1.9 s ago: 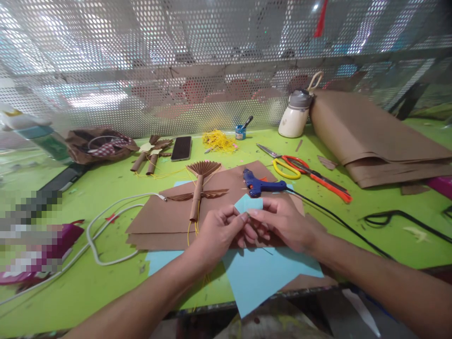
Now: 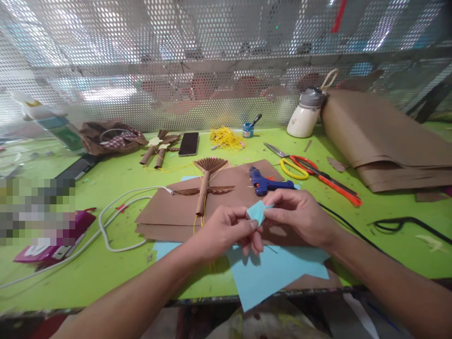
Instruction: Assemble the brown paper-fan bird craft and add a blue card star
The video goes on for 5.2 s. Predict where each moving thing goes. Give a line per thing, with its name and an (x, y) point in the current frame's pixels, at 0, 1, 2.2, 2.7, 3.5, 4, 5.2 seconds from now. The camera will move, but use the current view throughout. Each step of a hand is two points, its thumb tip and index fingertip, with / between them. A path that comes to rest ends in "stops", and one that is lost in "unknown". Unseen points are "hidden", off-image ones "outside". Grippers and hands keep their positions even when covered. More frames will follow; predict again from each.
left hand: (266, 224)/(264, 236) (272, 222)/(266, 233) (269, 223)/(267, 235) (266, 220)/(263, 230) (265, 216)/(260, 227) (264, 214)/(259, 227) (258, 212)/(253, 213)
right hand: (267, 214)/(267, 215) (260, 211)/(265, 209) (260, 215)/(263, 220) (258, 212)/(264, 218) (256, 210)/(265, 218) (256, 212)/(262, 219) (261, 214)/(260, 212)

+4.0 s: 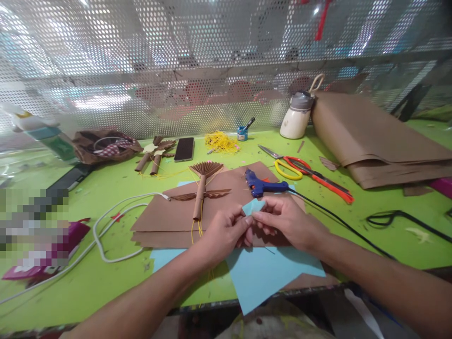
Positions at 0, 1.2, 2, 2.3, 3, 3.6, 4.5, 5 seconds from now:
small light blue card piece: (253, 207) (254, 215) (256, 221) (255, 216) (257, 213) (256, 214) (255, 212) (256, 216)
left hand: (259, 215)/(255, 229) (254, 214)/(249, 215) (255, 217)/(252, 235) (259, 217)/(251, 235) (252, 214)/(248, 235) (256, 223)/(249, 233) (249, 223)/(245, 238) (256, 217)/(254, 237)
right hand: (251, 214)/(258, 221) (256, 215)/(256, 214) (258, 219)/(259, 219) (256, 217)/(252, 211) (254, 216)/(245, 205) (254, 217)/(245, 204) (253, 215)/(247, 208) (252, 219)/(243, 212)

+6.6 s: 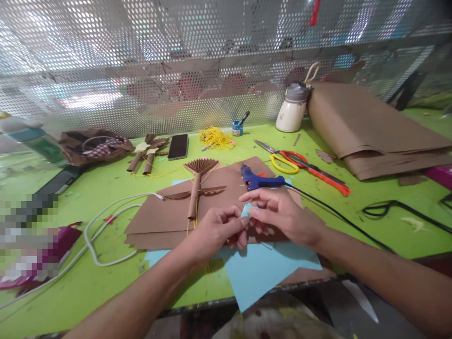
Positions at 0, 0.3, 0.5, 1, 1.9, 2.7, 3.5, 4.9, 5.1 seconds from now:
small light blue card piece: (247, 211) (247, 211) (249, 211) (248, 211) (249, 211) (250, 215) (249, 206) (221, 186) (222, 187)
left hand: (254, 218)/(247, 232) (253, 219)/(246, 233) (254, 218)/(251, 230) (257, 218)/(246, 229) (256, 219)/(246, 230) (257, 217)/(248, 227) (253, 214)/(247, 224) (225, 196)/(221, 204) (226, 196)/(221, 205)
right hand: (250, 213)/(241, 204) (250, 212)/(244, 203) (250, 212)/(246, 204) (249, 211)/(245, 203) (245, 213)/(245, 211) (247, 207)/(252, 215) (246, 211)/(255, 219) (316, 167)/(316, 165) (311, 165)/(315, 162)

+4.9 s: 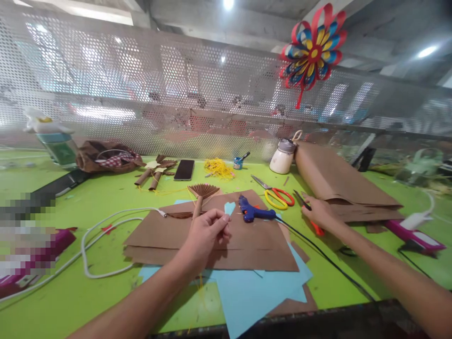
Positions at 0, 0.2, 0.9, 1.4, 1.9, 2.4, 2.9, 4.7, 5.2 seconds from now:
small light blue card piece: (230, 208) (230, 209) (223, 205) (221, 200) (216, 190) (226, 196) (226, 198) (230, 201) (230, 202)
scissors with yellow and red handles: (273, 193) (273, 193) (274, 193) (291, 193) (259, 253) (253, 242) (246, 245) (250, 244) (250, 244)
left hand: (232, 217)/(227, 224) (233, 216)/(227, 225) (227, 211)/(222, 219) (224, 207)/(221, 217) (220, 200)/(219, 208) (228, 204)/(227, 212) (229, 206)/(226, 215) (234, 209)/(229, 219) (233, 210)/(227, 220)
right hand: (304, 207)/(304, 205) (300, 204)/(304, 202) (282, 197)/(275, 189) (286, 209)/(279, 191) (249, 251)/(242, 231) (248, 250)/(237, 236) (241, 250)/(235, 233) (249, 249)/(239, 242) unknown

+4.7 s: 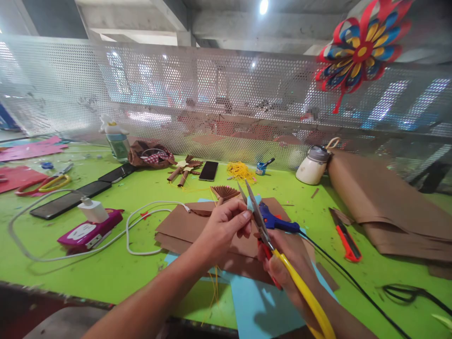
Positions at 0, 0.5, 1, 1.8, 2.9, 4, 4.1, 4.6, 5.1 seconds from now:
small light blue card piece: (252, 204) (252, 206) (252, 206) (251, 208) (250, 214) (249, 216) (249, 216) (252, 218) (252, 218)
scissors with yellow and red handles: (273, 250) (274, 251) (274, 251) (275, 252) (276, 256) (276, 256) (276, 257) (280, 244) (309, 207)
left hand: (256, 214)/(250, 222) (255, 214)/(248, 223) (253, 215)/(246, 224) (252, 217)/(245, 226) (252, 220)/(244, 229) (252, 220)/(244, 228) (251, 220)/(244, 228) (256, 224)/(250, 231) (259, 225)/(252, 232)

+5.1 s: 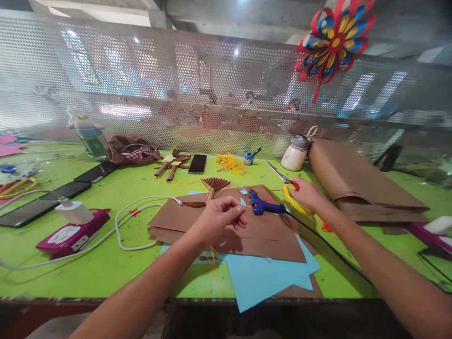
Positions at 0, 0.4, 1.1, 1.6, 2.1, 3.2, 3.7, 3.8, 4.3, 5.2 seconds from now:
small light blue card piece: (243, 202) (244, 204) (249, 208) stops
left hand: (249, 208)/(244, 215) (249, 209)/(247, 213) (252, 212)/(255, 221) (258, 219)/(259, 224) (254, 214)/(258, 225) (247, 214)/(247, 224) (252, 210)/(249, 218) (252, 210)/(250, 218) (251, 210)/(250, 218) (250, 211)/(246, 215)
right hand: (286, 190)/(288, 183) (285, 186)/(287, 183) (256, 213)/(249, 211) (253, 214)/(252, 213) (254, 214)/(251, 213) (252, 215)/(248, 212) (255, 214)/(250, 208) (254, 215)/(250, 210) (257, 213)/(251, 209) (253, 212)/(250, 214)

